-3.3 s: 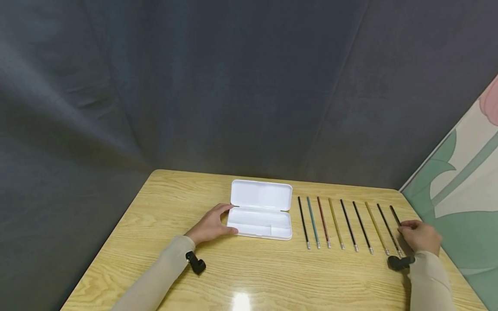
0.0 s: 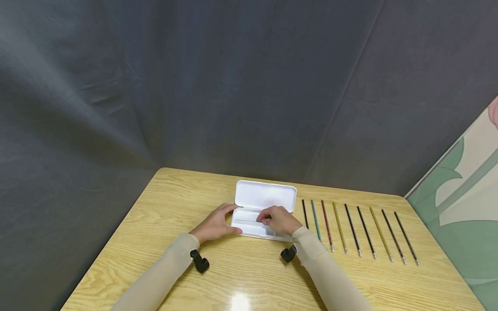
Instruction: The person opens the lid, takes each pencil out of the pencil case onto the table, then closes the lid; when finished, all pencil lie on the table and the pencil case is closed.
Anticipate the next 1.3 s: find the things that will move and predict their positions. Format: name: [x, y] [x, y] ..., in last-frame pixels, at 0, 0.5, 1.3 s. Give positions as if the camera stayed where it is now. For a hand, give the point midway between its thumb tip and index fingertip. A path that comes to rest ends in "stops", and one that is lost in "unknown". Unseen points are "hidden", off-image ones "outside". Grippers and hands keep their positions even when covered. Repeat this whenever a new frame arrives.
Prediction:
yellow pencil: hidden [262, 221] [277, 200]
right hand: [266, 222] [268, 222] [280, 197]

